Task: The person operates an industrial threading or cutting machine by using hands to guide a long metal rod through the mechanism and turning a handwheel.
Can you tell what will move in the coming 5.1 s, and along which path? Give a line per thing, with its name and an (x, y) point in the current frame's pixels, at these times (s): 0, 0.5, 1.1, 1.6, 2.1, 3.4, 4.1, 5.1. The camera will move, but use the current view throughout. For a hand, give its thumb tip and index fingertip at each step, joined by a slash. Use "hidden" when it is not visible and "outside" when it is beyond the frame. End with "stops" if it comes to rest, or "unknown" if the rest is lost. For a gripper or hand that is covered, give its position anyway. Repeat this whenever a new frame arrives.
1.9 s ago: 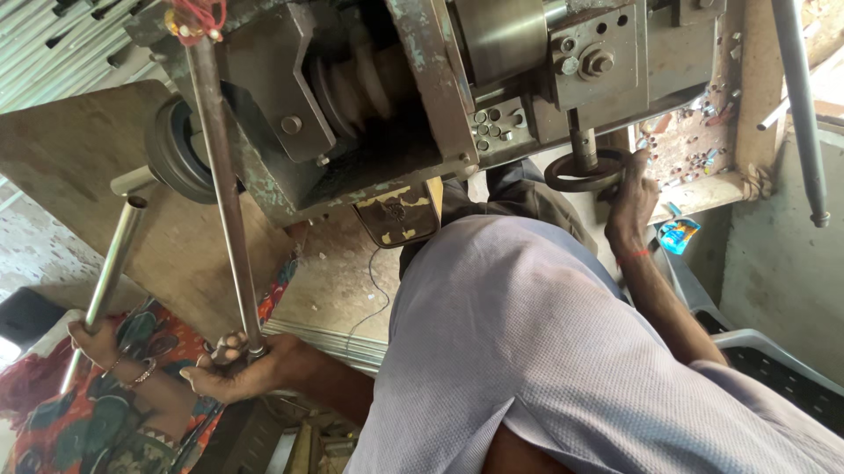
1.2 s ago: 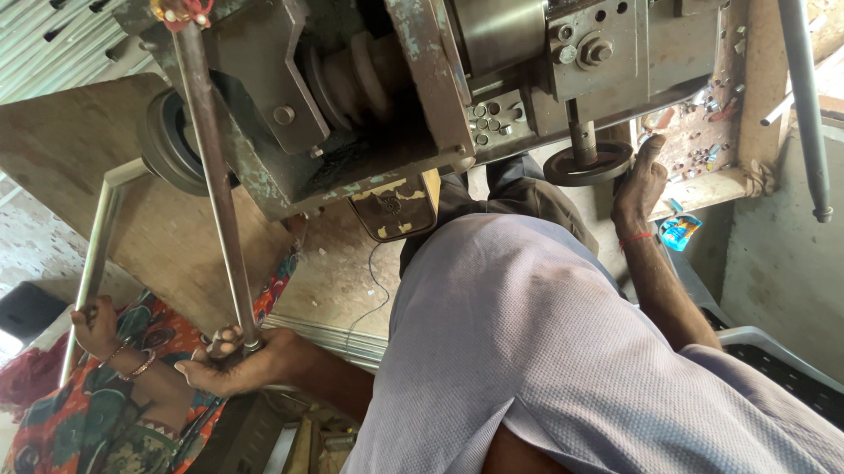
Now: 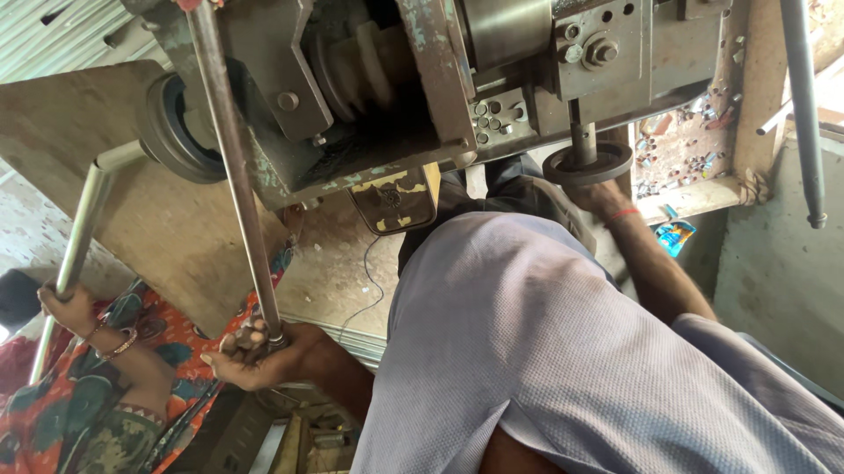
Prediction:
long steel lever: (237, 174) (224, 179) (219, 178) stops
left hand: (210, 363)/(229, 344) (185, 370)/(207, 349) (176, 369)/(187, 344) (171, 365)/(192, 348) (175, 369)/(192, 347) (194, 342)/(158, 359) (171, 366)/(192, 343) (183, 367)/(181, 343)
right hand: (562, 180)/(556, 173) (545, 177)/(547, 178) (576, 178)/(568, 198) (658, 144)/(618, 182) (623, 161)/(598, 175) (597, 160)/(588, 152) (656, 140)/(605, 149) (548, 200)/(558, 206)

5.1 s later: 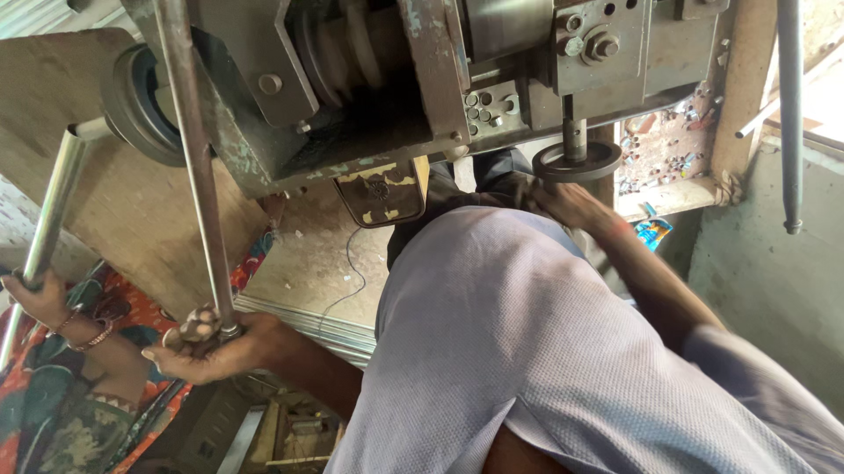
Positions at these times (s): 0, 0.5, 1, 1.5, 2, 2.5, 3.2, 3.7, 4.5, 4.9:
left hand: (163, 361)/(160, 336) (149, 358)/(170, 334) (181, 345)/(144, 349) (153, 363)/(171, 338) (189, 327)/(148, 350) (183, 336)/(143, 351) (152, 362)/(177, 339) (190, 315)/(141, 347) (213, 322)/(172, 356) (196, 319)/(159, 352)
right hand: (541, 198)/(550, 204) (563, 186)/(558, 187) (610, 160)/(581, 174) (656, 139)/(601, 150) (656, 142)/(602, 153) (655, 141)/(601, 153) (570, 183)/(567, 183) (548, 185)/(547, 180) (535, 173)/(540, 182) (592, 165)/(581, 157)

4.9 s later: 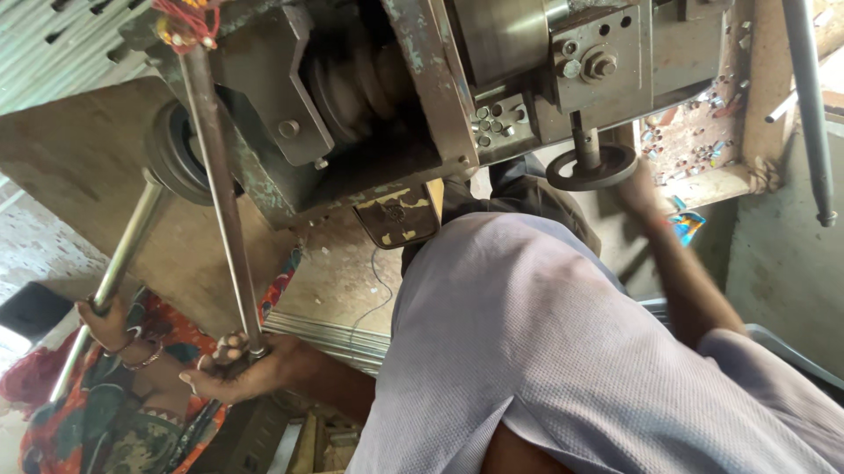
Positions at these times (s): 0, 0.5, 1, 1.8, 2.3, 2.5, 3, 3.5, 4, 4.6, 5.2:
left hand: (224, 344)/(192, 376) (225, 345)/(186, 369) (187, 375)/(204, 360) (189, 378)/(206, 357) (233, 340)/(193, 380) (188, 378)/(199, 359) (212, 370)/(184, 373) (187, 375)/(207, 359) (230, 334)/(195, 365) (212, 375)/(216, 358) (191, 387)/(187, 364)
right hand: (603, 172)/(592, 165) (666, 148)/(619, 174) (666, 140)/(630, 181) (584, 190)/(572, 192) (555, 190)/(556, 187) (591, 179)/(584, 187) (652, 161)/(609, 164) (668, 142)/(610, 156) (551, 180)/(558, 176) (584, 177)/(577, 166) (562, 188)/(557, 191)

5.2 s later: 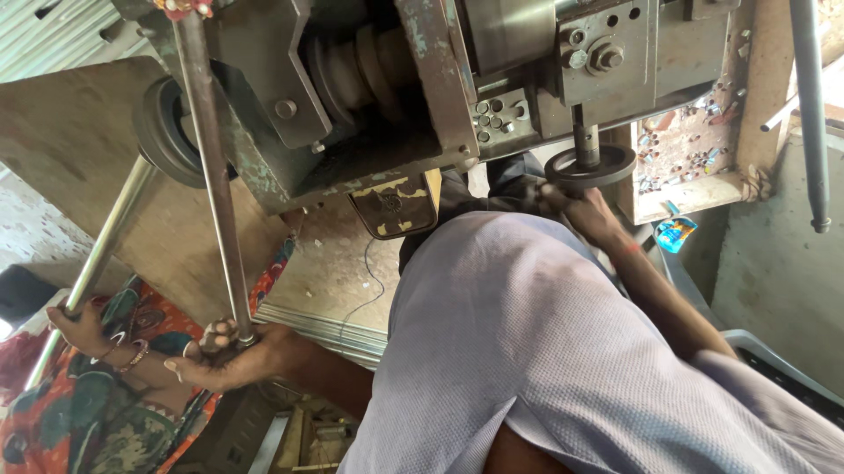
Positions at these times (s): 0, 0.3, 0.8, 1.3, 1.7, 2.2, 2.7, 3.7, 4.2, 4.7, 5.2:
left hand: (182, 372)/(178, 348) (178, 367)/(193, 343) (178, 364)/(199, 343) (182, 369)/(199, 342) (224, 325)/(187, 358) (219, 323)/(179, 361) (198, 361)/(176, 354) (218, 339)/(182, 354) (216, 324)/(179, 355) (228, 326)/(191, 358) (222, 335)/(182, 355)
right hand: (564, 184)/(559, 187) (667, 147)/(617, 156) (672, 135)/(617, 155) (568, 173)/(566, 171) (563, 180)/(562, 173) (556, 190)/(562, 197) (592, 173)/(579, 187) (629, 160)/(600, 182) (588, 193)/(574, 196) (554, 187)/(559, 188) (570, 188)/(564, 188)

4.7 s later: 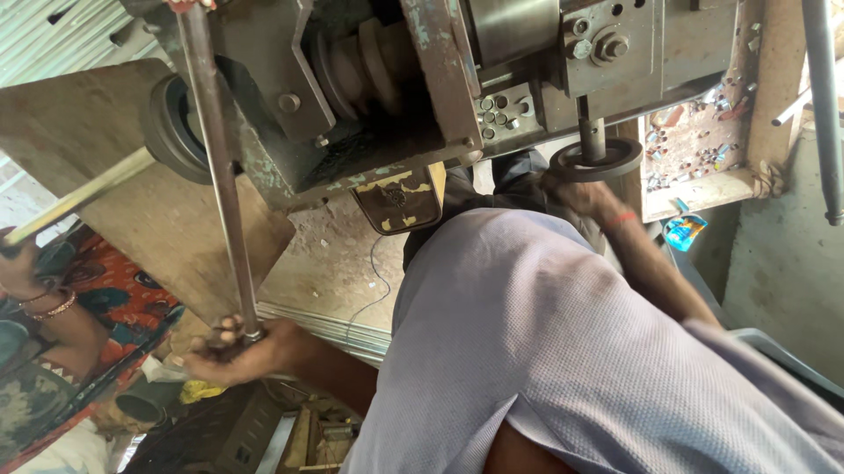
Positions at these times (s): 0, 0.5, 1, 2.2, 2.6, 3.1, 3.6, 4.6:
left hand: (234, 321)/(197, 353) (228, 330)/(189, 350) (216, 349)/(184, 345) (243, 325)/(207, 355) (238, 321)/(199, 355) (221, 334)/(186, 350) (220, 334)/(184, 348) (235, 319)/(202, 355)
right hand: (558, 181)/(564, 181) (574, 181)/(568, 181) (675, 134)/(624, 163) (573, 176)/(579, 162) (569, 181)/(566, 176) (612, 150)/(590, 175) (674, 134)/(619, 148) (566, 186)/(568, 188)

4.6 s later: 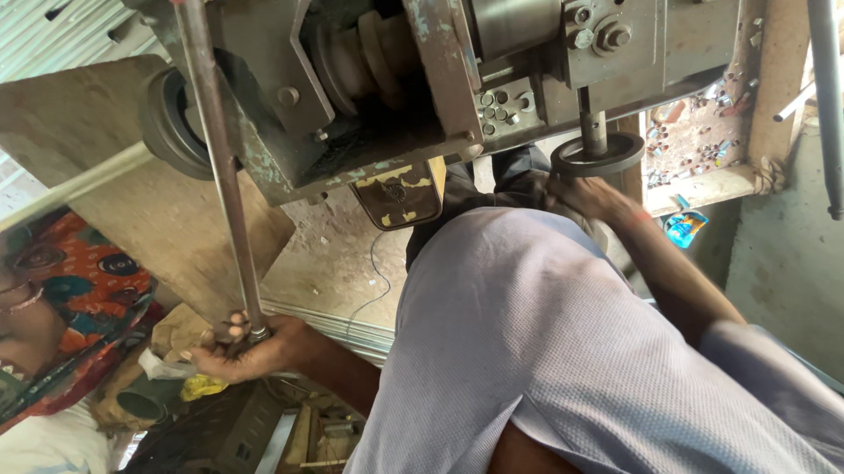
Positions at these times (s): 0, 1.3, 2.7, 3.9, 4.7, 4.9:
left hand: (236, 316)/(203, 352) (213, 355)/(186, 346) (239, 317)/(203, 351) (219, 332)/(186, 347) (220, 316)/(183, 345) (242, 321)/(210, 349)
right hand: (567, 186)/(569, 187) (678, 132)/(626, 148) (582, 172)/(583, 171) (674, 130)/(630, 167) (612, 176)/(600, 181) (576, 163)/(572, 154)

